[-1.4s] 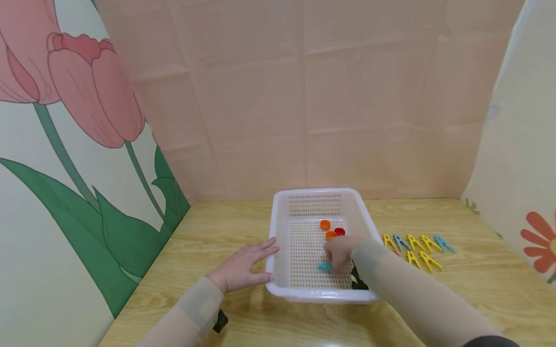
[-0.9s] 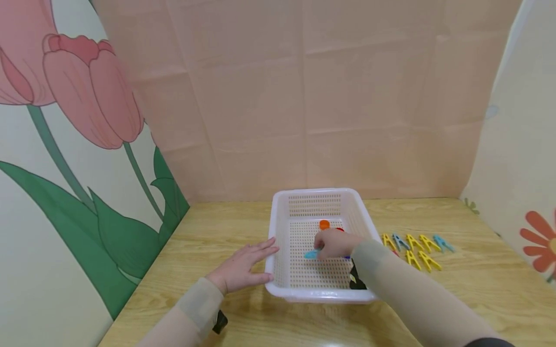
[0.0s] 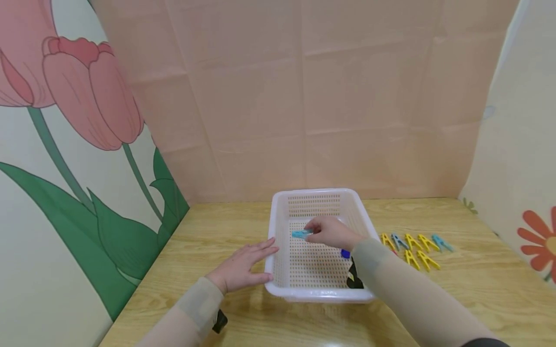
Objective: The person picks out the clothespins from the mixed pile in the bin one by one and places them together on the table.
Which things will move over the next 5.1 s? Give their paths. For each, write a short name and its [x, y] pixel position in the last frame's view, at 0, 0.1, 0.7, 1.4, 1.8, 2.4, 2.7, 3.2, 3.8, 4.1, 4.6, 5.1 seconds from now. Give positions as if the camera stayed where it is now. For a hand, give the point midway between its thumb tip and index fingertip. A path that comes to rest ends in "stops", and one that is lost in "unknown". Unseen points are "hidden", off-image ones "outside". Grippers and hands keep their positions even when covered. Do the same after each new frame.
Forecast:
light blue clothespin: [301, 234] [301, 232] [299, 223] [301, 216] [303, 214] [322, 207] [332, 205] [354, 201] [378, 201] [389, 202] [409, 210] hidden
right hand: [315, 236] [314, 234] [313, 226] [315, 221] [318, 218] [337, 211] [347, 209] [369, 206] [393, 204] [404, 206] [424, 214] unknown

